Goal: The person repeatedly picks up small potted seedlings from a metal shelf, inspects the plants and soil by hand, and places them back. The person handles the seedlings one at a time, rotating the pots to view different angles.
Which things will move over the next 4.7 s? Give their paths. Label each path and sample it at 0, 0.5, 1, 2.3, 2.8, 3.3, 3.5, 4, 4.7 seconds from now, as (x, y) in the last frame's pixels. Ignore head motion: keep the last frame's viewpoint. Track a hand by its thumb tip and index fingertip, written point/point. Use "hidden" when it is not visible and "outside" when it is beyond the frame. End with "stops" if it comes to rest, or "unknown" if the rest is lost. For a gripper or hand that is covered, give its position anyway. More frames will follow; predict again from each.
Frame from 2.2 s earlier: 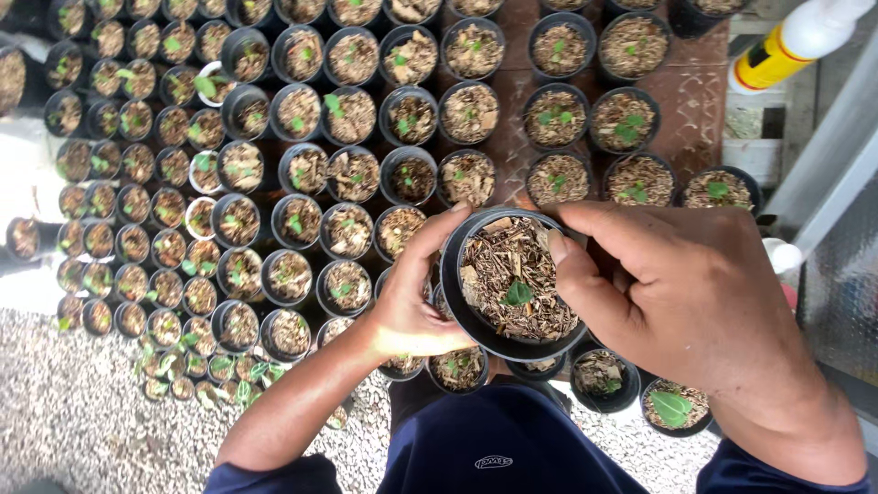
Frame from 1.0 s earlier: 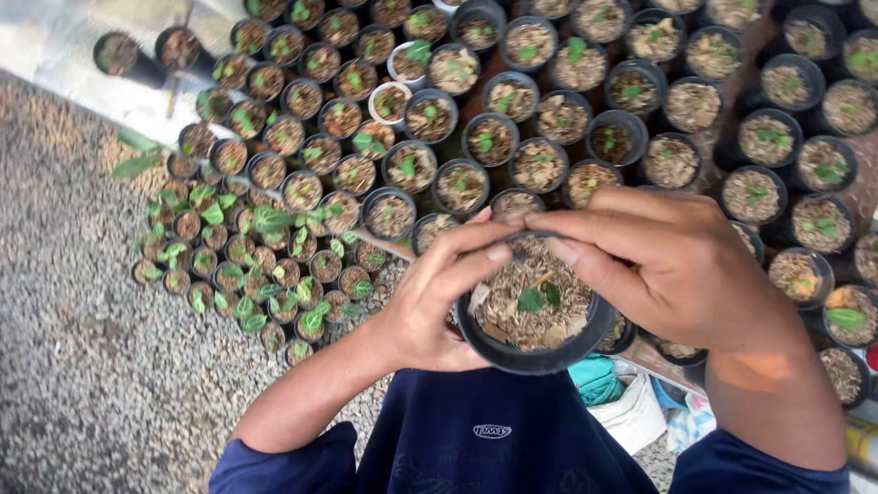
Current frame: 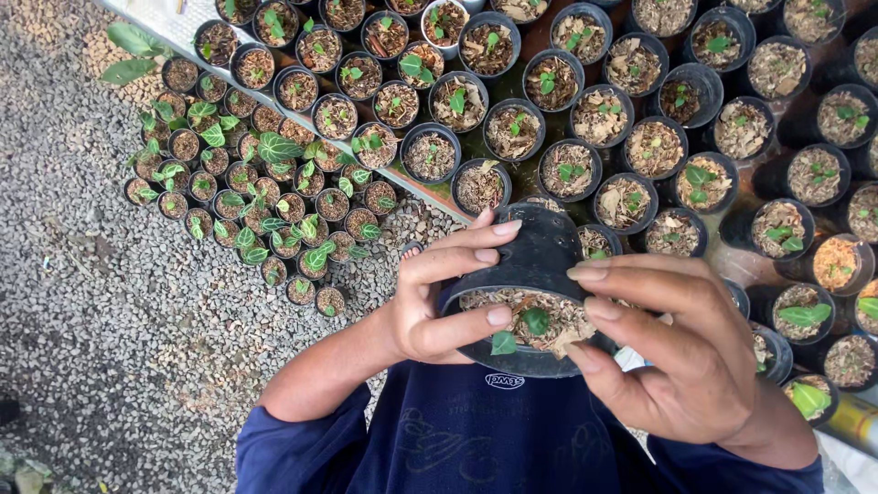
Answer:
black pot with two dark green leaves: (528, 302) (517, 297) (523, 267) (506, 259) (514, 247) (519, 222) (526, 253) (527, 267) (539, 220)
left hand: (524, 341)/(510, 314) (518, 343)/(503, 314) (537, 306)/(508, 260) (517, 308)/(508, 278) (529, 299)/(517, 255) (541, 282)/(522, 227) (538, 303)/(530, 266) (536, 318)/(538, 284) (545, 281)/(545, 227)
right hand: (566, 339)/(601, 299) (538, 369)/(570, 321) (583, 258)/(591, 234) (513, 341)/(514, 297) (529, 315)/(554, 244) (580, 276)/(597, 175) (550, 288)/(571, 204) (532, 297)/(532, 233) (540, 325)/(529, 265)

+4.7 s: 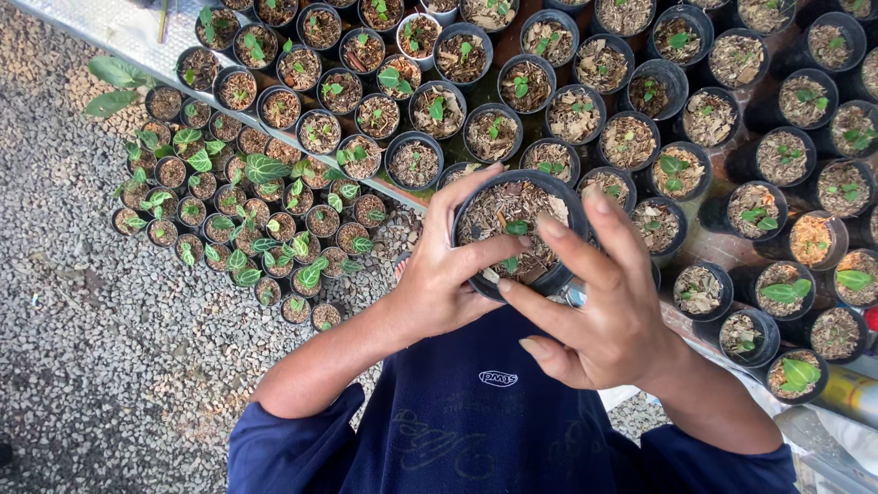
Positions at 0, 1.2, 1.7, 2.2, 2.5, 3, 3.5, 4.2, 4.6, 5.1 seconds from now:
black pot with two dark green leaves: (519, 235) (533, 285) (541, 283) (521, 221) (432, 191) (49, 114) (71, 71) hidden hidden hidden
left hand: (528, 292)/(524, 241) (508, 301)/(497, 271) (515, 292)/(515, 257) (485, 263)/(448, 182) (397, 214)/(397, 182) (48, 143)/(57, 140) (59, 82)/(78, 89) outside (447, 170)/(487, 144) (687, 248)/(712, 226)
right hand: (526, 336)/(511, 278) (587, 280)/(582, 229) (576, 273)/(585, 229) (554, 217)/(550, 197) (460, 189)/(461, 154) (350, 175)/(339, 144) (437, 197)/(441, 177) (398, 185)/(406, 161) (648, 268)/(656, 260) outside

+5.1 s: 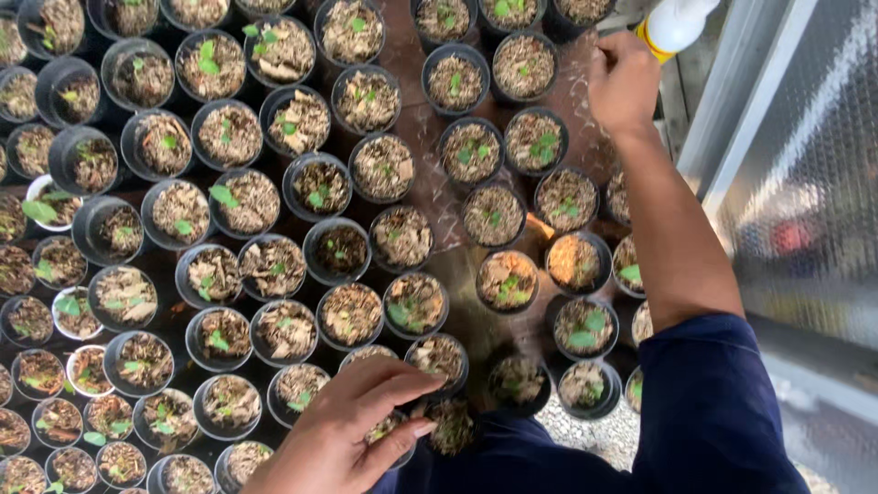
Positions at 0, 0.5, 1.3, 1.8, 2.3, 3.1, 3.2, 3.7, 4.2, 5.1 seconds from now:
black pot with tiny light green sprout: hidden (537, 1) outside outside (384, 466) outside outside outside (253, 453) (258, 447)
black pot with seedling and reddish mulch: (582, 10) (582, 10) outside hidden outside outside outside outside outside outside
left hand: (425, 431)/(435, 384) (463, 384)/(466, 347) (443, 385)/(446, 348) (426, 416)/(429, 370) outside/(283, 475) outside outside outside outside outside/(202, 491)
right hand: (603, 49)/(606, 46) (562, 6)/outside outside outside outside outside outside outside outside outside

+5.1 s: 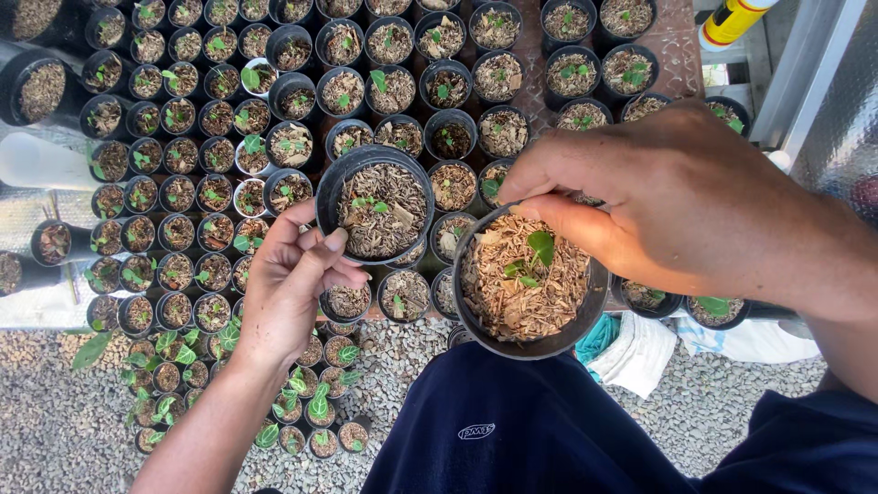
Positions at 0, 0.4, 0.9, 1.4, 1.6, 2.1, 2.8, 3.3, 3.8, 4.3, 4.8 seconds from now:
black pot with tiny light green sprout: (376, 207) (376, 204) (370, 206) (370, 213) (373, 214) (375, 215) (387, 208) (460, 156) (512, 107) (519, 104) (532, 78)
black pot with seedling and reddish mulch: (528, 279) (529, 292) (522, 308) (513, 326) (508, 332) (493, 300) (592, 125) (658, 34) outside outside (674, 23)
left hand: (337, 238)/(337, 207) (334, 238)/(333, 203) (328, 241)/(325, 205) (332, 246)/(329, 212) (334, 248)/(332, 213) (336, 248)/(334, 213) (347, 239)/(348, 205) (422, 173)/(421, 146) (477, 124)/(467, 101) (489, 117)/(474, 101) (502, 98)/(492, 82)
right hand: (535, 225)/(523, 197) (533, 238)/(508, 211) (515, 242)/(482, 223) (482, 232)/(455, 222) (475, 228)/(449, 219) (490, 199)/(468, 182) (618, 52)/(611, 31) unknown

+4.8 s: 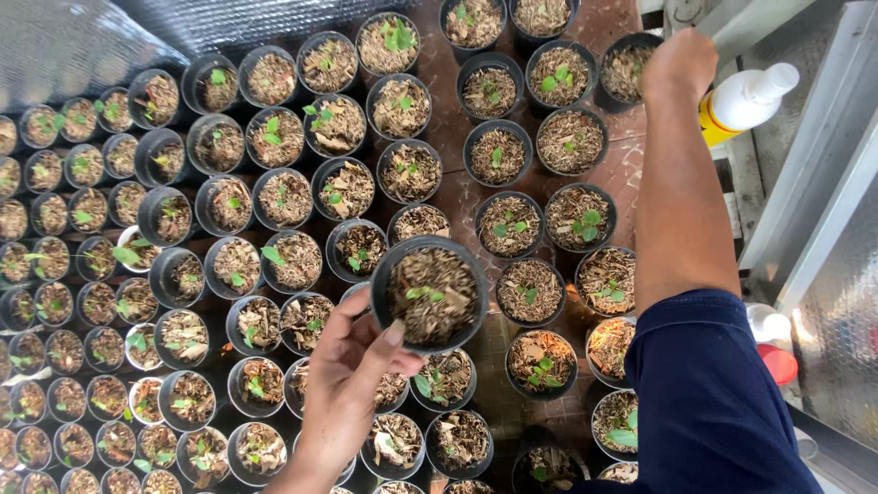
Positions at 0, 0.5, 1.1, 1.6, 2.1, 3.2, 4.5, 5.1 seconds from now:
black pot with tiny light green sprout: (429, 294) (434, 247) (479, 196) (634, 1) (644, 6) (634, 1) hidden hidden
black pot with seedling and reddish mulch: (630, 71) (635, 88) (635, 88) (635, 88) (635, 88) (643, 78) (655, 90) hidden
left hand: (394, 333)/(388, 290) (403, 287)/(394, 245) (450, 237)/(426, 190) (543, 237)/(530, 194) (582, 305)/(580, 266) (564, 334)/(569, 293) (517, 358)/(524, 325) (504, 388)/(509, 362)
right hand: (682, 42)/(679, 47) (552, 161)/(555, 161) (532, 255)/(519, 240) (672, 29)/(666, 24) (640, 29)/(638, 31) (640, 104)/(639, 103) (620, 142)/(621, 151) (655, 193)/(663, 183)

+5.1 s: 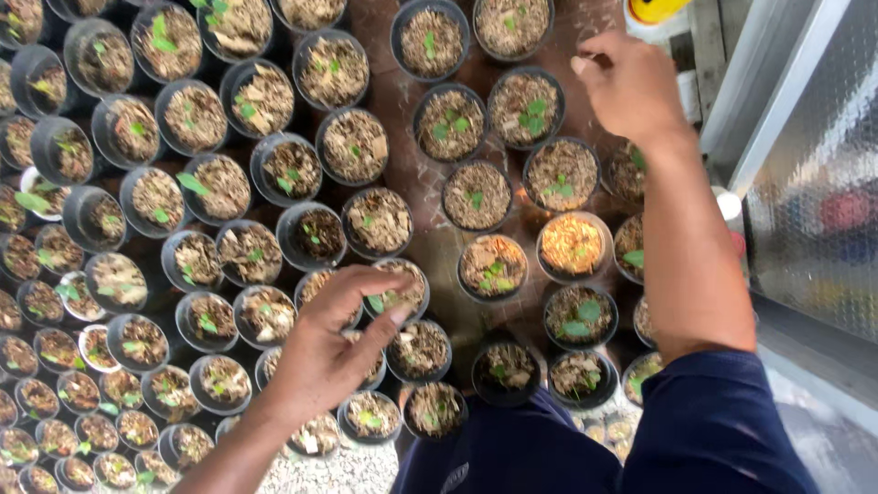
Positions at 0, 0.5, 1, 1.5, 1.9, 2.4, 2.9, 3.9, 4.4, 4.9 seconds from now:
black pot with dry leaves and thin shoot: (580, 377) (580, 377) (580, 377) (580, 377) (612, 389) outside outside hidden hidden hidden
left hand: (407, 313)/(410, 285) (430, 375)/(432, 338) outside/(395, 481) outside/(488, 492) outside outside outside outside outside outside
right hand: (577, 61)/(586, 46) (704, 284)/(702, 269) outside outside (591, 353)/(584, 353) outside outside outside outside outside

